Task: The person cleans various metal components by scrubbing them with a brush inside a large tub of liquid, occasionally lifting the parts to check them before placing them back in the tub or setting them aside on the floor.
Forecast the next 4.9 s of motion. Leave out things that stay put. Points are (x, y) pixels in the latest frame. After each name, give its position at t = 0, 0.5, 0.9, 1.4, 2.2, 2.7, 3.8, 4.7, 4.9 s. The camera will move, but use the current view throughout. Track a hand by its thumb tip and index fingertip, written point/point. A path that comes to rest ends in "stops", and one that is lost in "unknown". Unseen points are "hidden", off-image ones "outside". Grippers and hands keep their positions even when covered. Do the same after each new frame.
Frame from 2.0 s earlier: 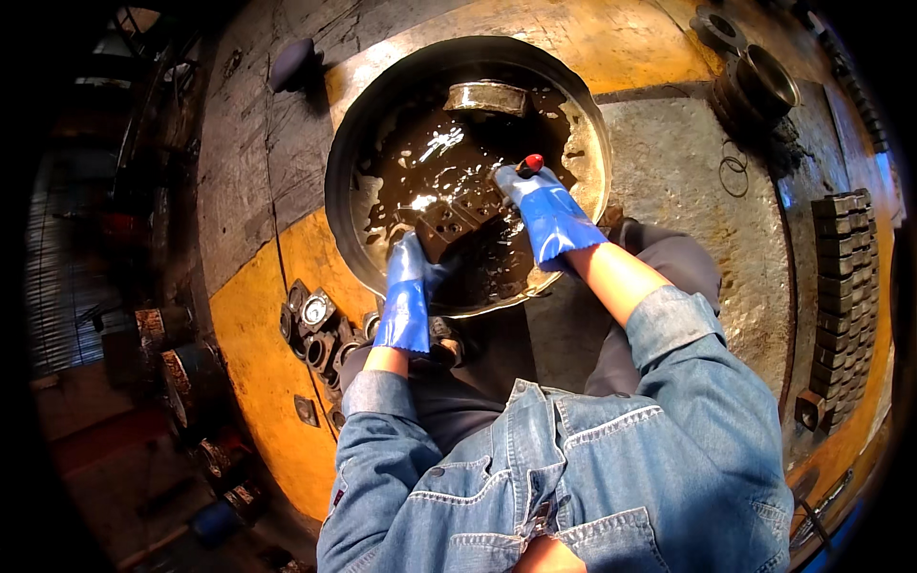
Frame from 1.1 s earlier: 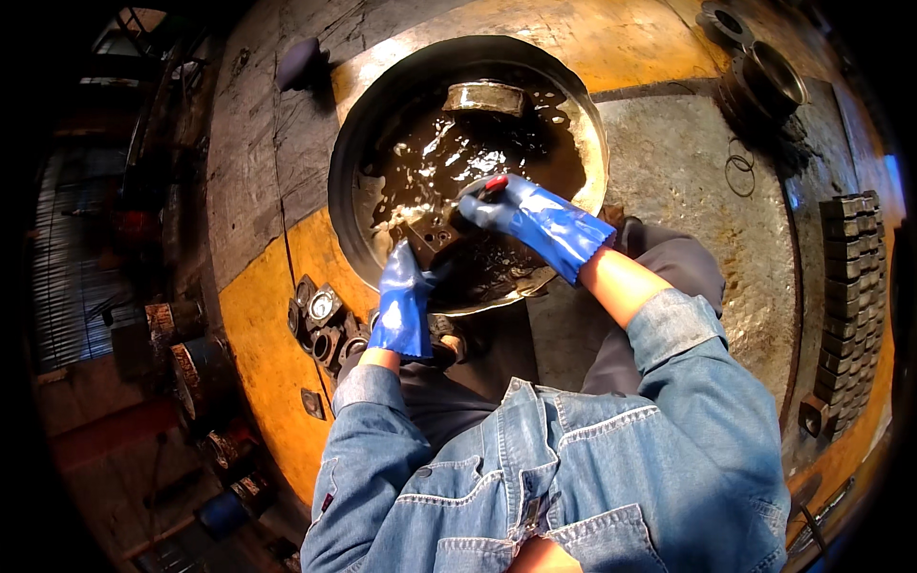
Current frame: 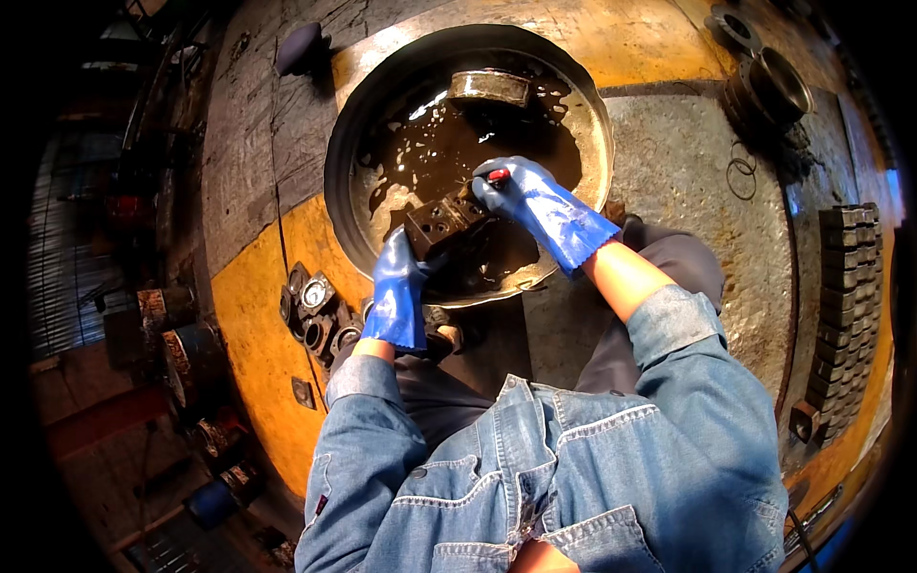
brush with red-tipped handle: (489, 182) (506, 190) (508, 177) (516, 164) (468, 171) (481, 164) (515, 168) (520, 154) (541, 143)
left hand: (447, 256)/(417, 225) (442, 257)/(411, 234) (445, 258)/(413, 230) (415, 234)/(415, 230) (444, 259)/(417, 233) (448, 254)/(421, 224) (423, 246)/(417, 230) (455, 241)/(435, 218) (451, 245)/(436, 216)
right hand: (478, 193)/(476, 193) (501, 197)/(517, 194) (492, 185)/(498, 181) (493, 177)/(497, 183) (461, 185)/(462, 187) (465, 190)/(466, 186) (495, 186)/(510, 182) (505, 164)/(514, 157) (517, 158)/(526, 151)

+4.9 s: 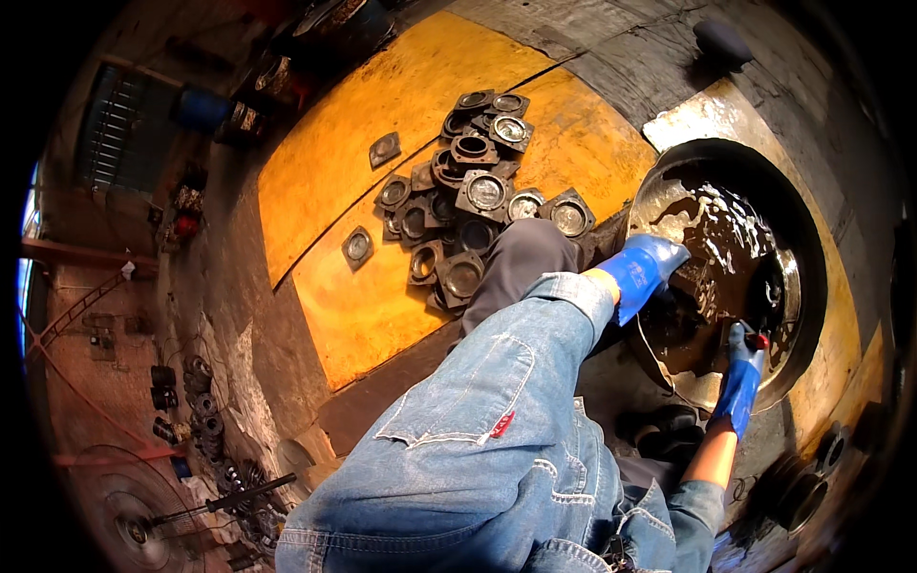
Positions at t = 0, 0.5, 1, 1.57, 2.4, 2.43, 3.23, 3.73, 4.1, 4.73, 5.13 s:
dark metal block with drilled holes: (688, 281) (683, 281) (675, 279) (668, 271) (668, 268) (667, 266) (662, 263) (666, 267) (663, 266) (668, 267) (668, 272)
brush with red-tipped handle: (751, 338) (728, 326) (730, 318) (753, 301) (731, 334) (736, 333) (730, 325) (742, 310) (743, 314) (744, 327) (740, 335)
left hand: (659, 287)/(676, 262) (664, 271)/(669, 255) (655, 294)/(664, 255) (651, 282)/(658, 247) (653, 264)/(653, 237) (650, 263)/(650, 236) (645, 264)/(644, 238) (656, 290)/(665, 256) (656, 287)/(665, 253) (643, 278)/(649, 237) (645, 277)/(652, 234)
right hand: (738, 323)/(738, 323) (727, 326)/(725, 319) (723, 310)/(716, 308) (742, 295)/(729, 290) (718, 325)/(713, 330) (720, 322)/(714, 326) (717, 315)/(715, 321) (727, 296)/(716, 288) (731, 298)/(721, 290) (733, 318)/(727, 315) (722, 323)/(719, 331)

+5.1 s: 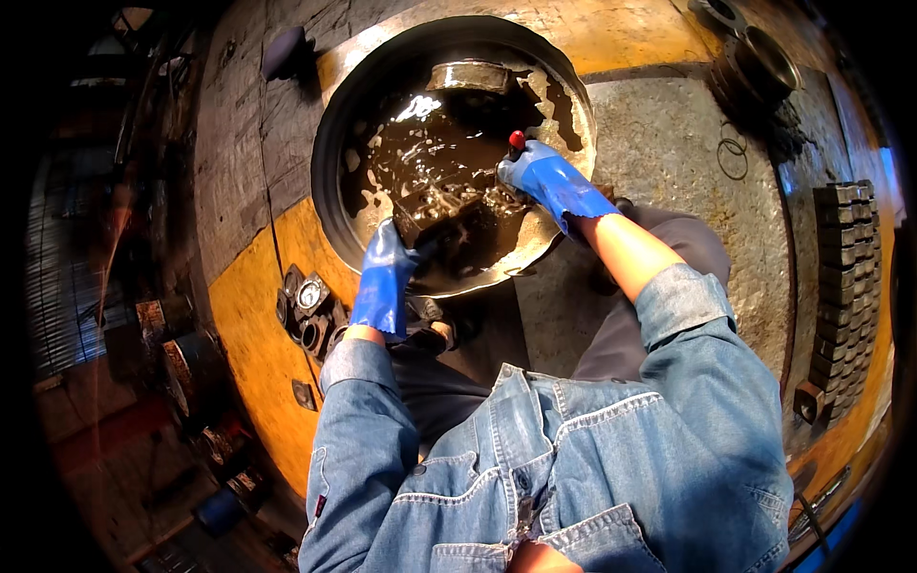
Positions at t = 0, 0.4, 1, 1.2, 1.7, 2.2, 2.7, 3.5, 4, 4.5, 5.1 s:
dark metal block with drilled holes: (437, 213) (451, 191) (444, 191) (449, 196) (465, 224) (460, 232) (452, 253) (468, 242) stops
brush with red-tipped handle: (514, 148) (503, 136) (515, 116) stops
left hand: (432, 244)/(398, 221) (463, 216)/(436, 198) (422, 224)/(425, 221) (425, 226)/(433, 224) (428, 188)/(448, 183) (419, 208)/(427, 183) (411, 231)/(410, 193) (426, 217)/(421, 181) (419, 227)/(414, 189) (408, 239)/(404, 200) (424, 233)/(414, 196)
right hand: (496, 168)/(510, 169) (487, 146)/(495, 137) (450, 238)/(448, 235) (464, 254)/(445, 256) (468, 204)/(460, 204) (432, 216)/(455, 212) (422, 243)/(452, 221) (444, 235)/(469, 209) (440, 232)/(461, 206) stops

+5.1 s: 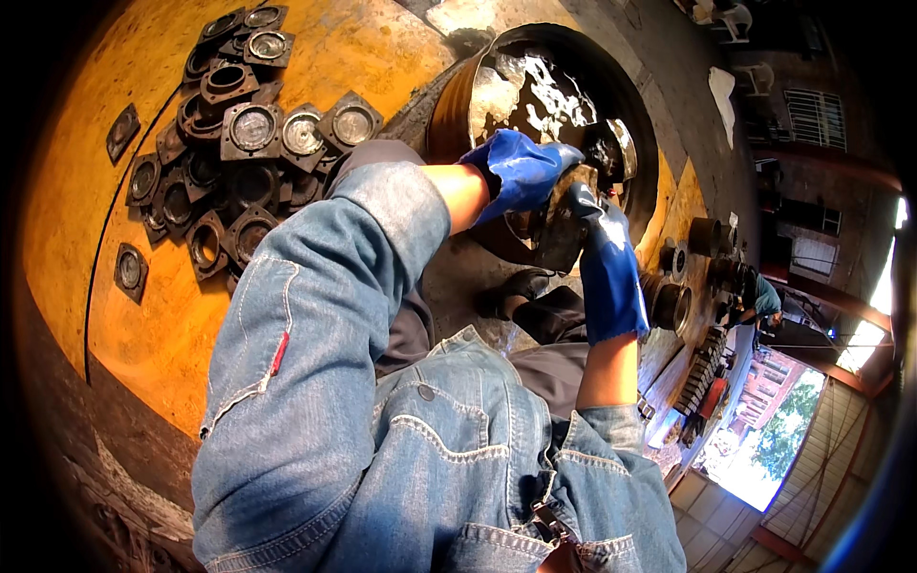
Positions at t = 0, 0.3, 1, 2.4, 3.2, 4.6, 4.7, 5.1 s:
dark metal block with drilled holes: (565, 221) (564, 216) (533, 198) (537, 186) (561, 219) stops
left hand: (552, 181)/(569, 157) (555, 184)/(570, 155) (551, 149)/(553, 153) (549, 137)/(552, 150) (547, 173)/(571, 153) (549, 188)/(573, 159) (551, 175)/(567, 152) (563, 187)/(571, 158)
right hand: (592, 209)/(587, 203) (593, 206)/(586, 204) (558, 178)/(562, 194) (561, 172)/(567, 184) (578, 206)/(575, 208) (588, 193)/(570, 203) (584, 190)/(570, 195) (586, 194)/(579, 197)

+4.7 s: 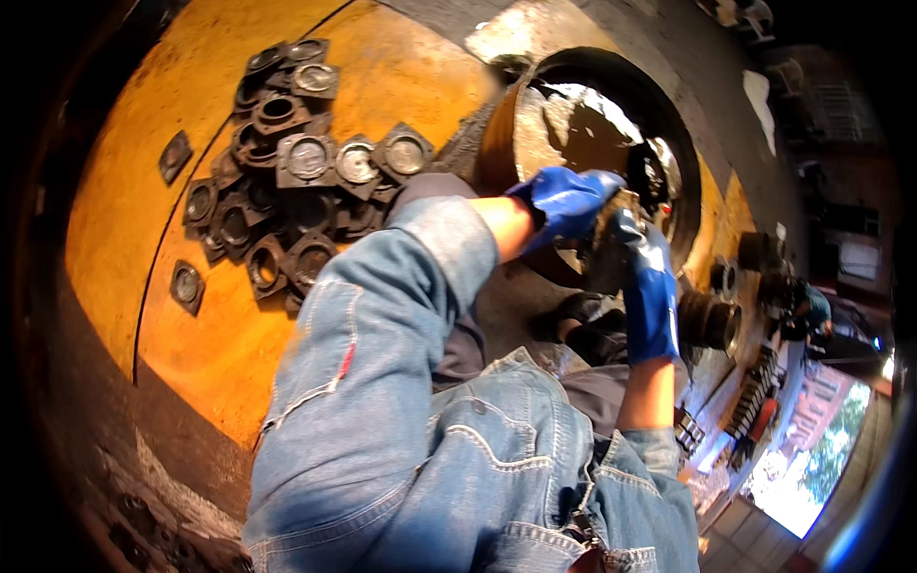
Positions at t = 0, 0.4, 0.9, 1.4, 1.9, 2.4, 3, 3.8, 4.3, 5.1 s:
dark metal block with drilled holes: (610, 244) (612, 245) (610, 244) (611, 245) (611, 244) (615, 255) (687, 296) (761, 387) (624, 441) (598, 532)
left hand: (600, 203)/(615, 180) (611, 215)/(619, 186) (603, 208)/(619, 186) (615, 194)/(621, 190) (603, 211)/(621, 187) (598, 217)/(624, 188) (540, 190)/(545, 157) (674, 159)/(659, 146) (682, 184)/(667, 196) (565, 124)/(557, 146)
right hand: (631, 218)/(618, 223) (633, 222)/(627, 224) (636, 220)/(629, 234) (636, 226)/(627, 232) (632, 226)/(630, 235) (624, 238)/(623, 241) (576, 214)/(582, 213) (730, 276)/(708, 268) (628, 425)/(629, 424) (598, 450)/(591, 443)

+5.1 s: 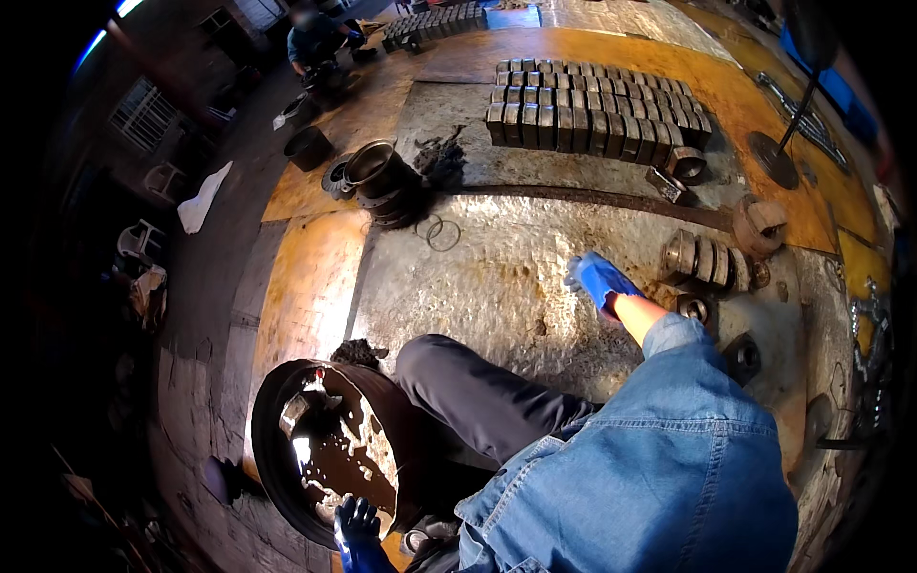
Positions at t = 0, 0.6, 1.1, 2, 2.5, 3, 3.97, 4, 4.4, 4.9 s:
shiny curved metal block: (305, 411) (305, 411) (297, 419) (322, 424) (336, 475) (333, 489) (333, 489) (333, 489) (332, 479) (347, 477)
thin bent metal rod: hidden hidden hidden (412, 465) (412, 465) (414, 454) (347, 480) (345, 485) (326, 432) (362, 457)
left hand: (330, 508)/(346, 497) (326, 531)/(335, 514) (317, 516)/(330, 502) (309, 522)/(318, 506) (303, 523)/(314, 504) (329, 515)/(338, 496) (338, 507)/(346, 494) (334, 508)/(342, 494) (345, 478)/(338, 501) (368, 480)/(360, 494)
right hand: (568, 274)/(566, 285) (324, 388)/(328, 375) (306, 420)/(282, 409) (340, 455)/(340, 448) (378, 492)/(375, 492) (423, 450)/(414, 434) (360, 462)/(332, 456) (361, 466)/(332, 463) (344, 432)/(353, 428) (393, 450)/(385, 445)

